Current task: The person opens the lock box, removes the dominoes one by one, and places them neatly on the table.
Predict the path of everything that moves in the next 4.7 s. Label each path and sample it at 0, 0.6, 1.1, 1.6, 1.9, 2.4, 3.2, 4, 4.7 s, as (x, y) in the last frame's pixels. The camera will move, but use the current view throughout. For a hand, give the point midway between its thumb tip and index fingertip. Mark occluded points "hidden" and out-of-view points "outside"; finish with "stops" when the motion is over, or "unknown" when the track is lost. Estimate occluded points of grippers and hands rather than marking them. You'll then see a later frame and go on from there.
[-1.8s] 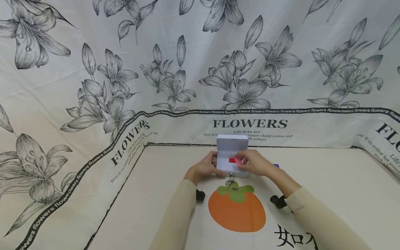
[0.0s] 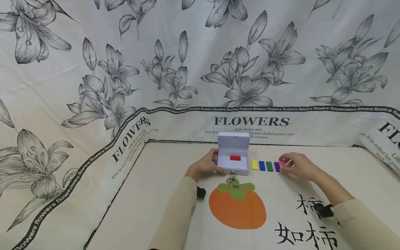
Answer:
right hand: (284, 166) (289, 167) (288, 167) (290, 162) (284, 160) (270, 160) (244, 162) (240, 159) (239, 160)

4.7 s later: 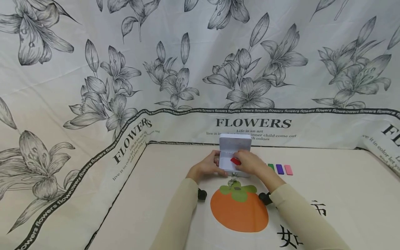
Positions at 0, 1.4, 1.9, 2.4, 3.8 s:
red domino: (236, 161) (232, 161) (233, 158) (239, 159) (276, 163)
right hand: (241, 162) (235, 164) (237, 159) (243, 161) (278, 165)

